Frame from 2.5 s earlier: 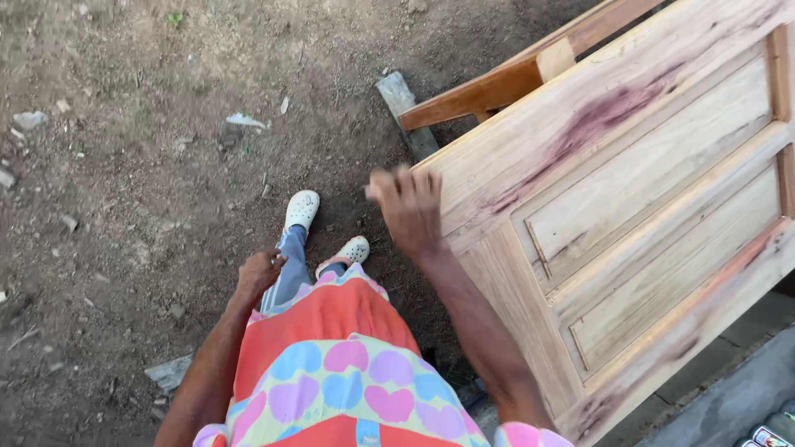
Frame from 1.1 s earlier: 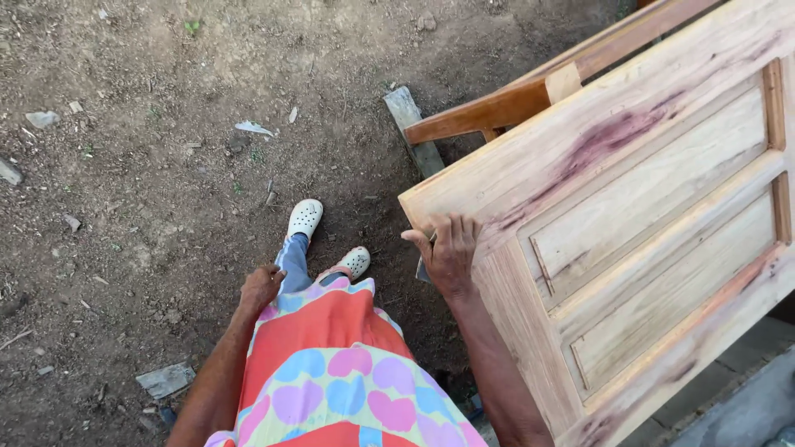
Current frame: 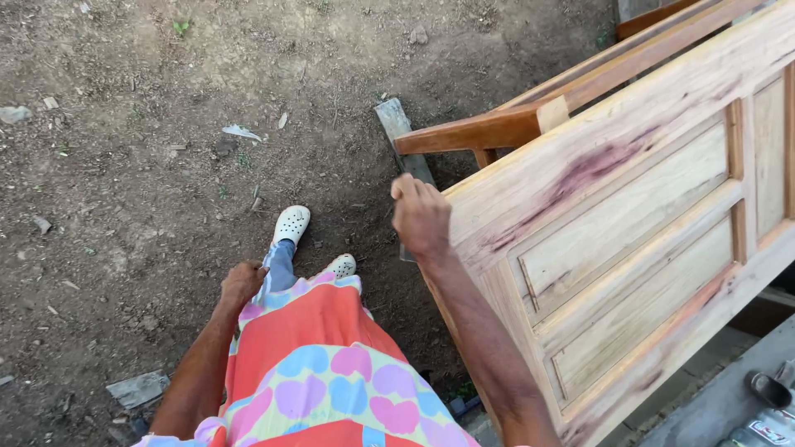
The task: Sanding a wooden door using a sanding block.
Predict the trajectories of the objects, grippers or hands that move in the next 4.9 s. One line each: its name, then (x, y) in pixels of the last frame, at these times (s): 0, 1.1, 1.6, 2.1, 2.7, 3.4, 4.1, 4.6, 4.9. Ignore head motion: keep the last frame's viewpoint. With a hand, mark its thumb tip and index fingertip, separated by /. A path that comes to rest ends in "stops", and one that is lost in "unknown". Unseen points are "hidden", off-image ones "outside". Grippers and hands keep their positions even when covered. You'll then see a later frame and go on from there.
dark gray sanding block: (406, 250) (406, 239) (409, 260) (419, 284) (451, 215) (442, 276) (473, 287) (493, 294) (489, 342)
left hand: (270, 267)/(266, 264) (271, 253)/(268, 251) (268, 249)/(266, 247) (267, 248)/(265, 244) (284, 236)/(282, 235) (365, 240)/(364, 236) (321, 270)/(316, 267) (407, 255)/(399, 227) (348, 300)/(340, 278)
right hand: (400, 191)/(398, 192) (401, 192)/(404, 191) (400, 214)/(402, 212) (412, 228)/(412, 227) (448, 156)/(444, 157) (443, 224)/(453, 215) (430, 217)/(436, 201) (489, 267)/(517, 254) (498, 314)/(512, 323)

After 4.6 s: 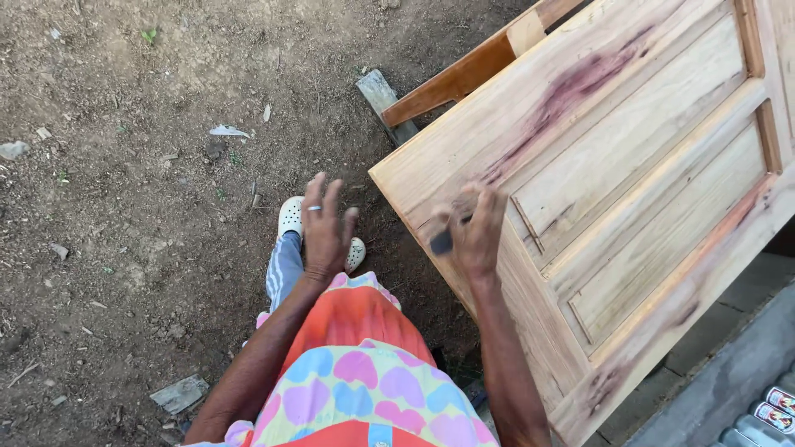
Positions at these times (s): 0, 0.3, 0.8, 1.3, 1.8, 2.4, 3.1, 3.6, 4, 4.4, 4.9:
dark gray sanding block: (447, 238) (459, 293) (420, 262) (398, 256) (406, 240) (370, 198) (362, 188) (366, 180) (402, 220) (413, 238) (426, 247)
left hand: (355, 212)/(339, 183) (308, 271)/(294, 249) (426, 267)/(382, 228) (391, 255)/(391, 246) (240, 225)/(234, 207) (152, 269)/(144, 254) (172, 265)/(172, 257) (185, 264)/(179, 249) (183, 270)/(179, 258) (204, 260)/(205, 247) (193, 261)/(194, 249)
right hand: (437, 209)/(470, 190) (462, 261)/(483, 269) (437, 252)/(446, 261) (417, 273)/(419, 260) (403, 244)/(416, 234) (371, 202)/(382, 194) (362, 193)/(376, 185) (364, 180)/(372, 171) (401, 220)/(410, 208) (406, 233)/(418, 222) (419, 243)/(430, 232)

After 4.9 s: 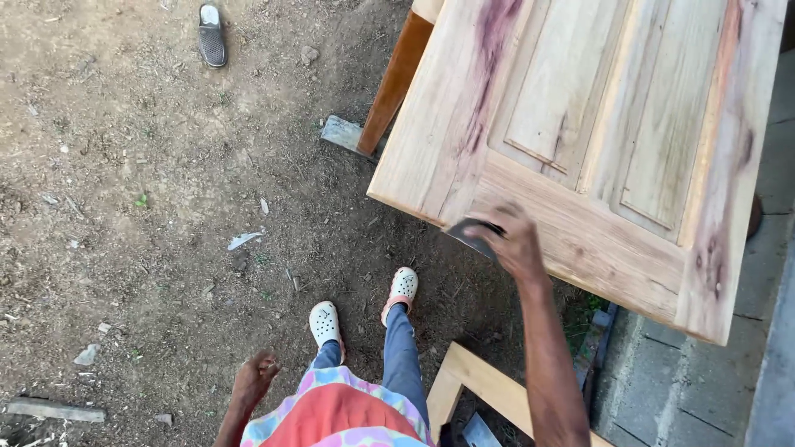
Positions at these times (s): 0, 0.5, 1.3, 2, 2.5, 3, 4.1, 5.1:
dark gray sanding block: (475, 235) (481, 243) (460, 247) (456, 234) (431, 223) (392, 210) (458, 235) (532, 295)
left hand: (281, 361)/(275, 351) (283, 361)/(275, 350) (380, 253)/(356, 217) (375, 238)/(369, 197) (267, 396)/(263, 401) (276, 368)/(272, 366) stops
right hand: (466, 235)/(470, 221) (469, 240)/(472, 220) (466, 250)/(471, 243) (449, 233)/(451, 228) (428, 224)/(431, 215) (398, 214)/(406, 209) (466, 230)/(471, 236) (537, 287)/(541, 297)

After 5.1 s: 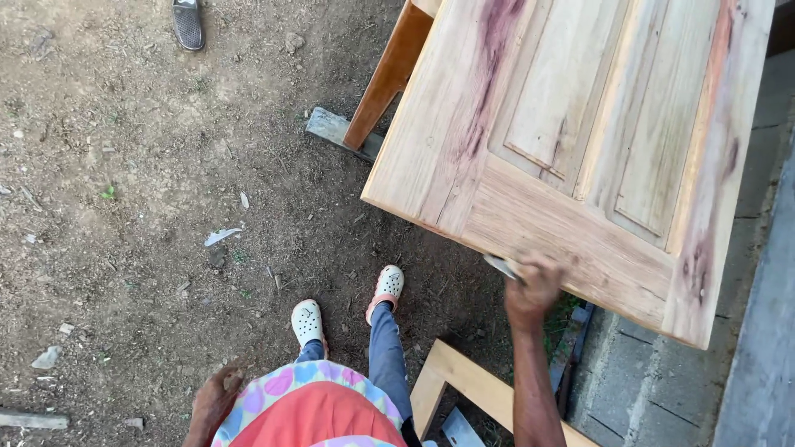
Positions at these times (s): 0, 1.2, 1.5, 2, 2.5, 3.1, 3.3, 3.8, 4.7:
dark gray sanding block: (502, 267) (361, 203) (371, 205) (354, 195) (336, 190) (338, 203) (361, 214) (446, 153) (515, 193)
left hand: (247, 369)/(241, 361) (257, 366)/(251, 359) (261, 355)/(253, 348) (264, 346)/(258, 341) (245, 364)/(241, 361) (257, 345)/(253, 340) (256, 356)/(251, 348) (323, 249)/(297, 212) (380, 218)/(353, 186)
right hand: (506, 259)/(511, 268) (373, 197)/(376, 204) (380, 199)/(382, 202) (361, 198)/(367, 197) (348, 188)/(352, 189) (345, 201)/(348, 201) (372, 210)/(369, 209) (447, 138)/(456, 135) (521, 181)/(535, 177)

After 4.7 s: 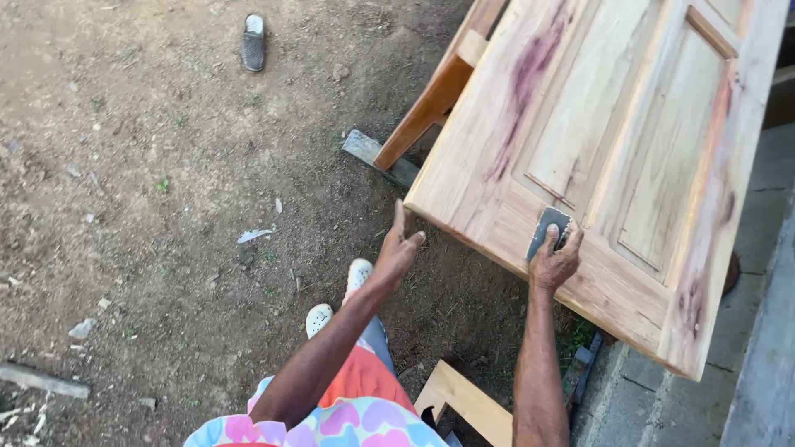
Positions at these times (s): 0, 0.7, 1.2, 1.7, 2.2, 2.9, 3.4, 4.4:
dark gray sanding block: (548, 232) (396, 202) (387, 196) (393, 194) (400, 208) (394, 210) (390, 211) (380, 211)
left hand: (421, 234)/(400, 202) (235, 396)/(232, 398) (259, 319)/(255, 316) (256, 338)/(252, 336) (265, 305)/(262, 305) (266, 293)/(265, 292) (226, 269)/(222, 269) (214, 237)/(215, 236)
right hand: (555, 222)/(568, 221) (395, 213)/(408, 202) (384, 201)/(391, 191) (397, 195)/(397, 188) (401, 208)/(399, 198) (400, 211)/(398, 206) (400, 210)/(398, 200) (385, 213)/(379, 202)

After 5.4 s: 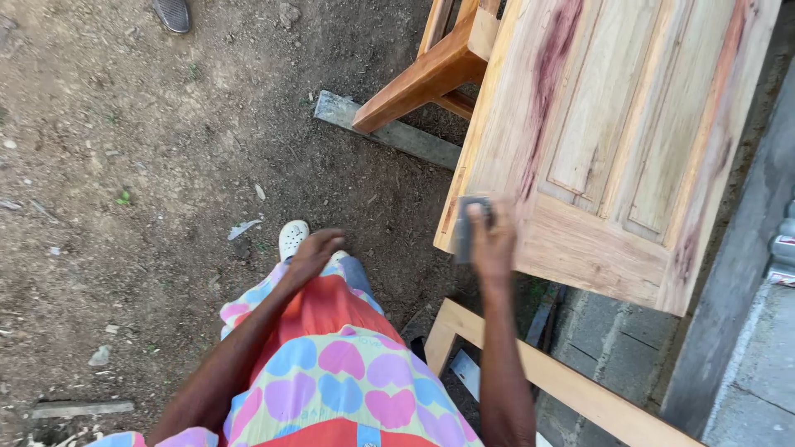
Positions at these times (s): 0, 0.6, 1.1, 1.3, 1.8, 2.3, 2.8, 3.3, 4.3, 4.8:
dark gray sanding block: (471, 228) (470, 117) (439, 223) (460, 159) (479, 176) (469, 127) (443, 227) (478, 128) (473, 163) (476, 153)
left hand: (339, 243)/(342, 235) (430, 238)/(438, 232) (211, 307)/(210, 317) (198, 312)/(196, 322) (313, 225)/(313, 221) (253, 272)/(251, 271) (262, 278)/(262, 277) (264, 272)/(262, 270) (280, 267)/(279, 266) (269, 272)/(265, 271)
right hand: (473, 207)/(485, 196) (467, 108)/(487, 90) (441, 201)/(451, 193) (470, 135)/(490, 115) (486, 149)/(501, 133) (480, 103)/(504, 84) (448, 208)/(456, 192) (493, 106)/(513, 90) (482, 135)/(490, 123) (484, 138)/(496, 125)

